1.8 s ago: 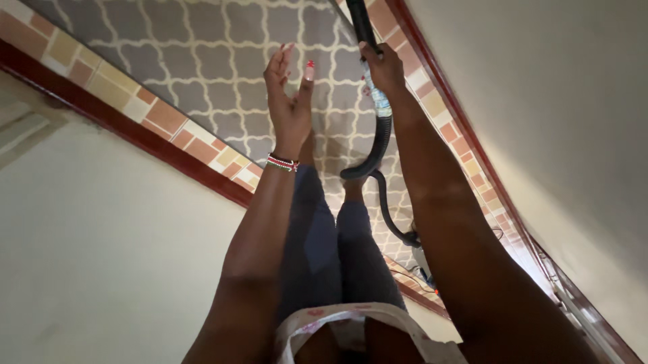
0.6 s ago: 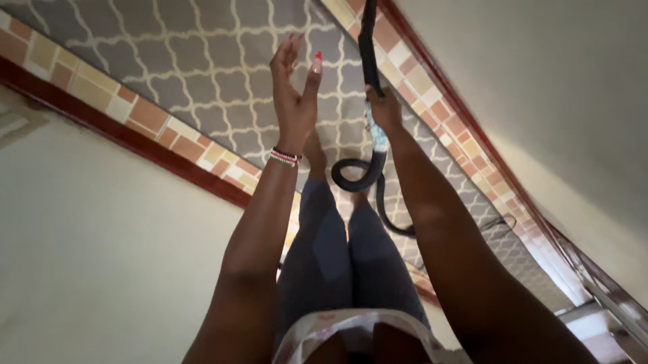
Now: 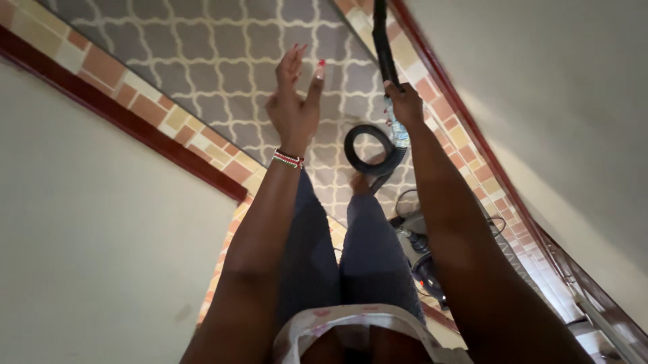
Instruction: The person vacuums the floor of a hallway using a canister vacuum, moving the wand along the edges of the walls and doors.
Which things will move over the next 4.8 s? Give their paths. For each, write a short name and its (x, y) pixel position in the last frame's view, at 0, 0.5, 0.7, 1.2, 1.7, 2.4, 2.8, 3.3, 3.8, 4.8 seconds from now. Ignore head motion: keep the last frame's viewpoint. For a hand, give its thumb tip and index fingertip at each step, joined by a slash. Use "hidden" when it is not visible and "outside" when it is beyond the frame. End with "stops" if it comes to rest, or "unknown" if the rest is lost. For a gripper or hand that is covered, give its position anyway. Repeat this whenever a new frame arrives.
black vacuum wand with hose: (385, 53) (418, 99) (412, 98) (414, 106) (434, 131) (455, 163) (464, 175) (458, 174) (442, 146) (445, 172)
left hand: (318, 77)/(293, 52) (377, 137)/(358, 114) (365, 130)/(347, 107) (377, 130)/(361, 106) (405, 160)/(393, 138) (446, 197)/(437, 177) (462, 207)/(455, 184) (443, 202)/(434, 180) (404, 182)/(392, 160) (427, 205)/(411, 181)
right hand: (387, 82)/(393, 93) (421, 131)/(427, 137) (410, 125)/(410, 133) (413, 134)/(417, 141) (433, 158)/(435, 163) (453, 186)/(453, 189) (460, 199)/(458, 204) (449, 197)/(447, 202) (427, 162)/(418, 166) (404, 202)/(406, 191)

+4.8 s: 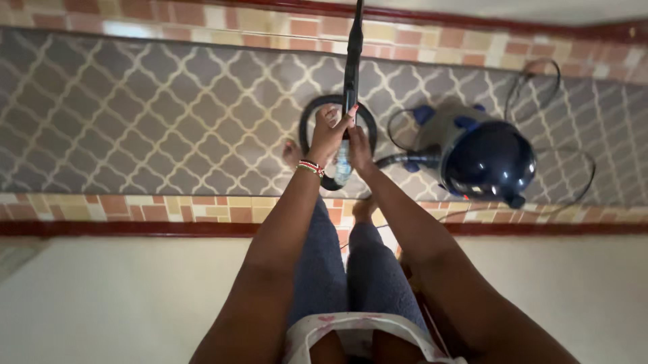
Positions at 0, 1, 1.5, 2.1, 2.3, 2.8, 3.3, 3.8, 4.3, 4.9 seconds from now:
black vacuum wand with hose: (352, 71) (566, 109) (637, 130) outside outside outside outside outside outside outside
dark blue canister vacuum: (478, 157) (467, 151) (463, 154) (579, 193) (646, 206) outside outside outside outside outside
left hand: (351, 114)/(331, 107) (513, 149)/(501, 141) (599, 162)/(566, 153) outside outside outside outside outside outside outside
right hand: (349, 131)/(348, 120) (494, 155)/(485, 160) (492, 157)/(477, 160) (618, 191)/(595, 188) outside outside outside outside outside outside

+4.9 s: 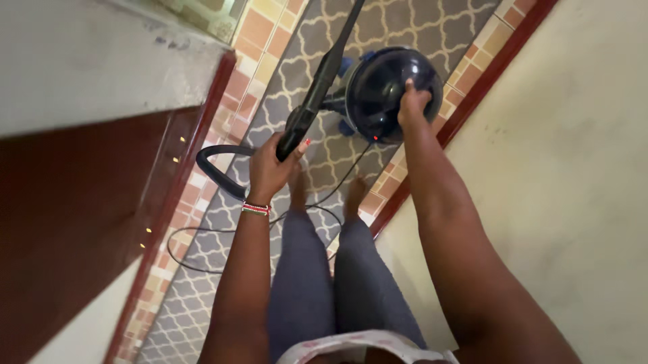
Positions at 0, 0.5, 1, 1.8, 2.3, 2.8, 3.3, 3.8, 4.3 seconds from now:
black vacuum wand with hose: (323, 79) outside outside outside outside outside outside outside outside
dark blue canister vacuum: (392, 95) (411, 55) (431, 16) outside stops
left hand: (306, 146)/(293, 141) (335, 49)/(321, 49) (384, 4)/(360, 21) (129, 295)/(129, 282) outside outside outside outside outside
right hand: (409, 75)/(420, 83) (431, 35)/(444, 48) outside/(466, 0) (163, 258)/(155, 226) outside outside outside outside outside

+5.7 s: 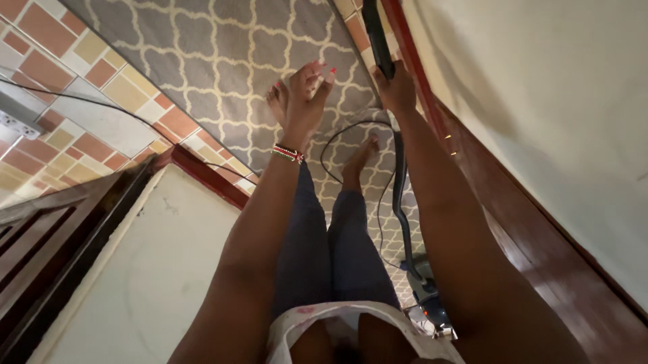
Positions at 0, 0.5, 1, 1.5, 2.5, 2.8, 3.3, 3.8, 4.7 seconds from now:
black vacuum wand with hose: (377, 35) (377, 43) (403, 86) (398, 89) (405, 112) (408, 114) (431, 158) (421, 162) (425, 173)
left hand: (330, 81)/(317, 64) (334, 79)/(320, 62) (376, 122)/(369, 106) (359, 132)/(347, 128) (355, 144)/(343, 122) (354, 152)/(343, 131) (388, 196)/(381, 178) (372, 205)/(364, 189) (379, 205)/(374, 189)
right hand: (372, 70)/(389, 71) (374, 74)/(388, 80) (401, 122)/(413, 124) (396, 115)/(402, 118) (397, 142)/(406, 148) (401, 132)/(411, 137) (424, 178)/(434, 178) (415, 180)/(420, 180) (416, 194)/(423, 196)

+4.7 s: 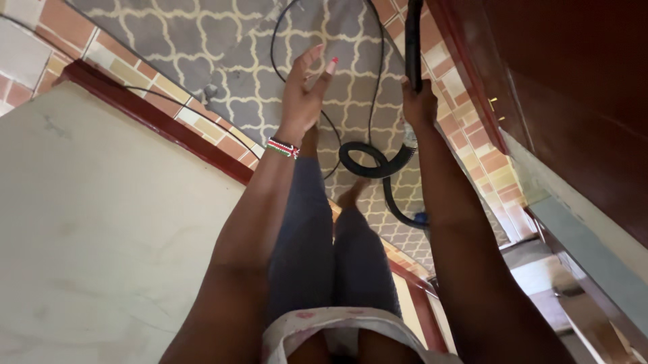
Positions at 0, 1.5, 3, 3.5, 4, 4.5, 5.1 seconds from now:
black vacuum wand with hose: (413, 45) (451, 110) (478, 159) (471, 161) (475, 171) (487, 189) (489, 198)
left hand: (330, 70)/(318, 46) (415, 147)/(405, 127) (441, 197)/(430, 180) (439, 202)/(428, 185) (455, 203)/(446, 183) (463, 230)/(457, 215) (464, 232)/(460, 216)
right hand: (403, 80)/(417, 87) (444, 125)/(456, 126) (474, 175)/(480, 179) (464, 163)/(467, 158) (469, 184)/(478, 185) (481, 200)/(484, 202) (483, 210)/(492, 213)

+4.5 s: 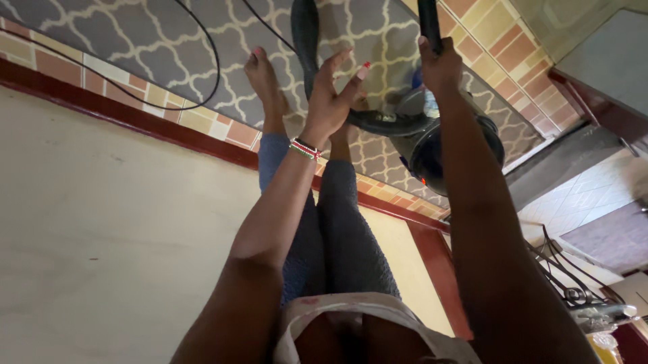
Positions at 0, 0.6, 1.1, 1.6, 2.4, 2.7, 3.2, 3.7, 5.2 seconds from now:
black vacuum wand with hose: (429, 22) (431, 30) (440, 30) (458, 40) (515, 91) (505, 97) (439, 47) hidden hidden
left hand: (361, 76)/(349, 52) (355, 73)/(341, 44) (374, 71)/(360, 37) (406, 90)/(394, 50) (475, 128)/(466, 87) (454, 121)/(445, 88) (411, 75)/(401, 47) (379, 38)/(374, 24) (422, 55)/(413, 27)
right hand: (422, 42)/(437, 51) (425, 56)/(446, 60) (435, 67)/(455, 72) (451, 86)/(472, 86) (500, 142)/(516, 143) (486, 144)/(504, 145) (432, 77)/(446, 75) unknown

